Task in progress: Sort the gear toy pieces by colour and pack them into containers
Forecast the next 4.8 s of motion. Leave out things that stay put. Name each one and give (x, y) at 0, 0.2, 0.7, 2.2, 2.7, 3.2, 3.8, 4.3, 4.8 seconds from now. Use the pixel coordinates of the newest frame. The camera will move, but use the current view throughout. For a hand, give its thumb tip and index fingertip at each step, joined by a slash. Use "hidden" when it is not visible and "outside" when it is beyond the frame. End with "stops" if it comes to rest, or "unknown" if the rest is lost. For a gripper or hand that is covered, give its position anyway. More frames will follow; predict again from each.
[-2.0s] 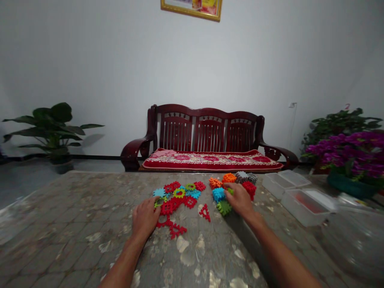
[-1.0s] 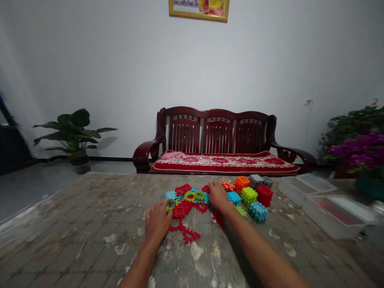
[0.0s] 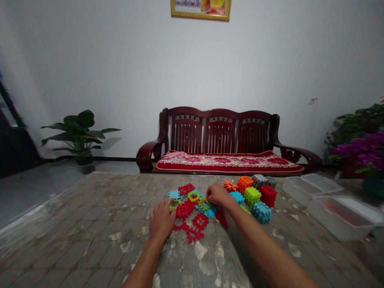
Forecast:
red square gear piece: hidden (214, 201) (207, 203) (214, 206) (214, 207) (213, 206) (270, 186) (270, 188) (270, 190)
solid red square gear piece: (209, 199) (210, 203) (212, 220) stops
solid light blue gear piece: (211, 212) (217, 215) (220, 208) stops
red triangular gear piece: (221, 218) (232, 221) (236, 224) (221, 222) hidden hidden (222, 224) stops
left hand: (171, 208)/(174, 200) (171, 208)/(174, 200) (171, 208)/(174, 200) (162, 199)/(163, 208) (160, 201)/(166, 199) (166, 205)/(169, 198) (168, 206)/(172, 201) stops
right hand: (211, 198)/(208, 195) (215, 196)/(210, 197) (221, 199)/(211, 193) (217, 206)/(214, 196) (218, 213)/(217, 202) (216, 211)/(216, 200) (271, 190)/(271, 181) (261, 194)/(256, 185) (219, 223)/(215, 217)

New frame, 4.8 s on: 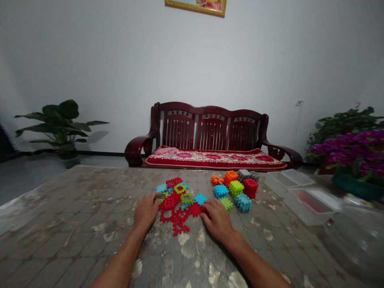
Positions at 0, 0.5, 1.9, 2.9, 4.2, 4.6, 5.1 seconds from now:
solid red square gear piece: (194, 210) (194, 208) (196, 203) (198, 205) (196, 207) (228, 179) (252, 181)
right hand: (203, 213)/(200, 208) (194, 217)/(196, 215) (197, 209)/(194, 204) (205, 204)/(199, 196) (200, 213)/(199, 197) (229, 185)/(233, 174) (254, 183)/(260, 176)

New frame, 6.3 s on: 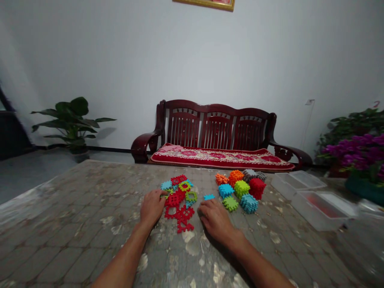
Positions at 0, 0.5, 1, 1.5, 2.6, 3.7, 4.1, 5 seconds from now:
green gear piece with square hole: (191, 196) (191, 196) (191, 197) (196, 192) (211, 191) (230, 202) stops
lime gear piece with round hole: (185, 186) (185, 186) (185, 186) (185, 186) (185, 186) (185, 186) (182, 186) (196, 193)
right hand: (204, 217)/(198, 214) (192, 218)/(186, 221) (192, 203)/(191, 197) (200, 191)/(200, 195) (213, 198)/(215, 186) (203, 200)/(200, 196) (181, 190)/(182, 187) (209, 198)/(202, 194)

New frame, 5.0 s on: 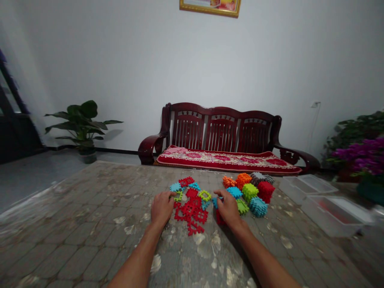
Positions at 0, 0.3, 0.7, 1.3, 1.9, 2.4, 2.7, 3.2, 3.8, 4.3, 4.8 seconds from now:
lime gear piece with round hole: (205, 195) (205, 195) (207, 192) (250, 186) (246, 188) (251, 188) stops
lime gear piece with round hole: (178, 197) (178, 197) (178, 197) (178, 197) (178, 197) (180, 197) (181, 199) (180, 198) (194, 197) (196, 202) (178, 215)
left hand: (170, 198)/(175, 196) (170, 198)/(175, 196) (169, 198)/(174, 196) (169, 198)/(174, 196) (170, 199)/(174, 195) (178, 202)/(177, 201) (178, 203)/(178, 203) (178, 199)/(175, 194) (195, 196)/(186, 197) (192, 193)/(186, 195) (163, 189)/(165, 188)
right hand: (218, 201)/(210, 196) (208, 200)/(209, 189) (211, 197)/(211, 185) (252, 190)/(257, 180) (242, 188)/(240, 183) (210, 211)/(204, 210) (211, 210)/(205, 210) (209, 211)/(203, 211) (203, 211)/(200, 196) (210, 201)/(207, 193) (204, 211)/(199, 207)

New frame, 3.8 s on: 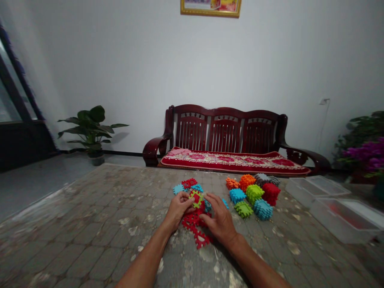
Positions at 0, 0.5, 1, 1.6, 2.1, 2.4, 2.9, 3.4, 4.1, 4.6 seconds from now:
lime gear piece with round hole: (196, 199) (198, 204) (181, 217) (178, 217) (177, 217) (183, 209) (205, 200) (206, 200) (255, 187) (254, 189)
left hand: (197, 198)/(188, 199) (194, 194)/(188, 197) (166, 191)/(168, 190) (168, 198)/(168, 192) (168, 199)/(170, 194) stops
right hand: (205, 213)/(202, 197) (213, 203)/(209, 195) (207, 213)/(201, 209) (183, 225)/(182, 218) (182, 224)/(178, 215) (190, 213)/(184, 209) (213, 200)/(212, 192) (208, 206)/(210, 194) (258, 189)/(261, 186) (258, 191)/(258, 187)

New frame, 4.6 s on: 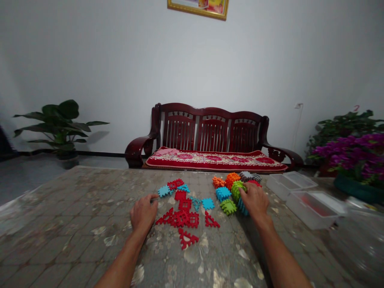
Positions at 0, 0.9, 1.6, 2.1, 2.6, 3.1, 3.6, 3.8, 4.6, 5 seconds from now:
red gear piece with hole: (182, 217) (182, 217) (191, 204) (202, 203) (201, 204) (242, 179) (254, 182) stops
red gear piece with square hole: (193, 220) (193, 220) (193, 220) (193, 220) (193, 220) (193, 220) (193, 220) (193, 220) (193, 220) (204, 206)
right hand: (242, 188)/(243, 185) (196, 221)/(189, 212) (199, 206)/(193, 203) (209, 205)/(206, 196) (204, 210)/(202, 196) (240, 183)/(247, 174) (254, 184)/(261, 177) (255, 180)/(261, 175) (197, 228)/(192, 220) (210, 204)/(205, 197)

